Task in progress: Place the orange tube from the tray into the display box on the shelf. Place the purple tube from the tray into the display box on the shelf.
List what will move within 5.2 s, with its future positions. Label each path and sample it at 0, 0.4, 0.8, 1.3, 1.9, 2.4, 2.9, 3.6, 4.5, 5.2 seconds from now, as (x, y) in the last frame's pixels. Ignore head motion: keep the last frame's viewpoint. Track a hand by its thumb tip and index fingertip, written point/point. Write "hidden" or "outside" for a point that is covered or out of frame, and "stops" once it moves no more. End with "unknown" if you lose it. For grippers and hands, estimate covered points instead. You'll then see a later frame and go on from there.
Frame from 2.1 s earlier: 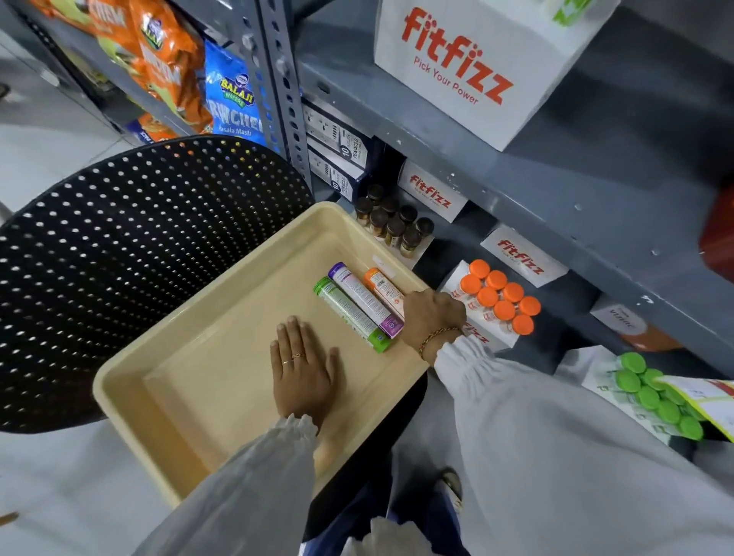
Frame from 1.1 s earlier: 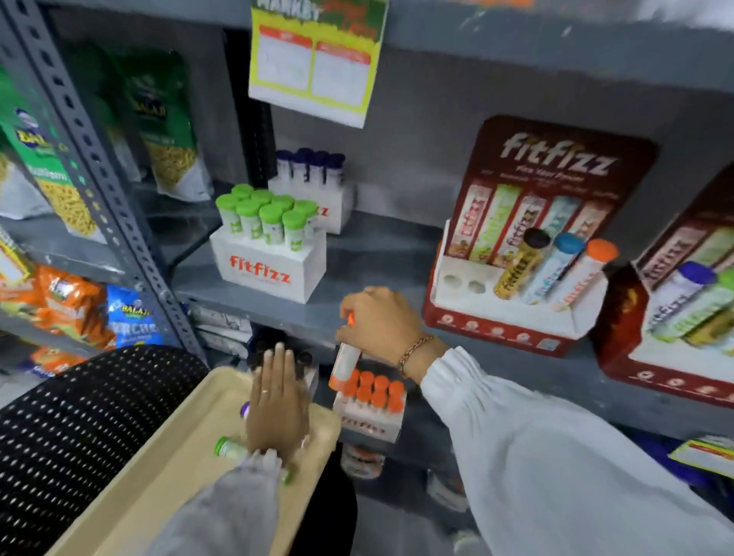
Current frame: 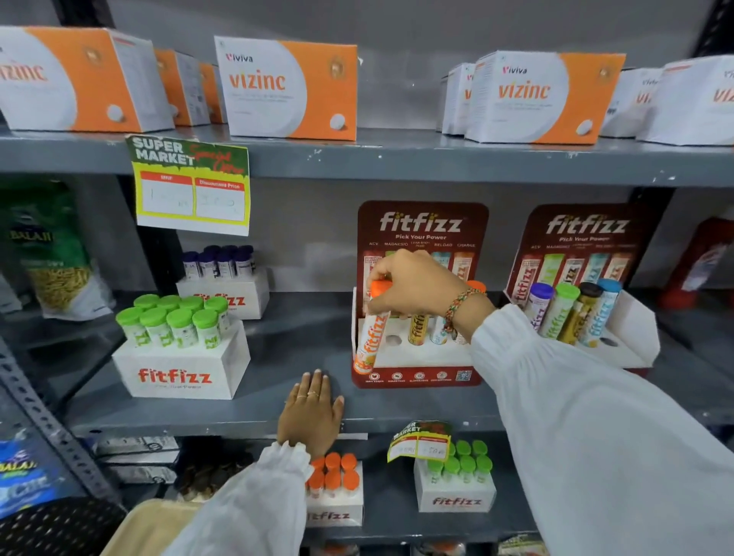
white tube with orange cap: (372, 328) (372, 337) (402, 305) (427, 297) (650, 293) (656, 304) (647, 314) hidden hidden hidden
white tube with purple cap: (197, 548) (197, 548) (197, 548) (197, 548) (197, 548) (197, 548) (197, 548) (197, 548) (192, 537) (346, 348)
left hand: (342, 392)/(325, 366) (345, 388)/(325, 366) (347, 383)/(328, 361) (389, 404)/(382, 378) (525, 410)/(506, 415) (519, 410)/(504, 400) (517, 413)/(501, 395) outside outside (336, 404)/(318, 394)
right hand: (365, 304)/(370, 295) (368, 300)/(379, 289) (407, 279)/(403, 267) (433, 264)/(425, 256) (643, 249)/(634, 250) (657, 281)/(643, 275) (639, 294)/(628, 284) (253, 495)/(253, 506) (211, 544)/(212, 526) (311, 326)/(312, 296)

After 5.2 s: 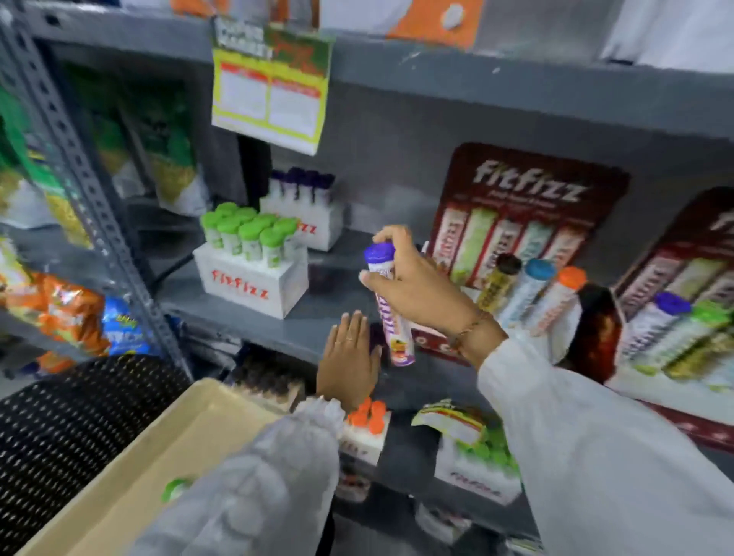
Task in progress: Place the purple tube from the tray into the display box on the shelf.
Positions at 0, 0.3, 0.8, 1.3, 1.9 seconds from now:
white tube with purple cap: (391, 305) (426, 277) (470, 270) (465, 275) (451, 307)
left hand: (373, 355)/(360, 340) (384, 341)/(365, 320) (393, 342)/(380, 317) (394, 345)/(382, 316) (393, 342)/(384, 321)
right hand: (361, 272)/(369, 241) (414, 245)/(419, 225) (475, 245)/(481, 225) (469, 246)/(479, 229) (450, 256)/(453, 239)

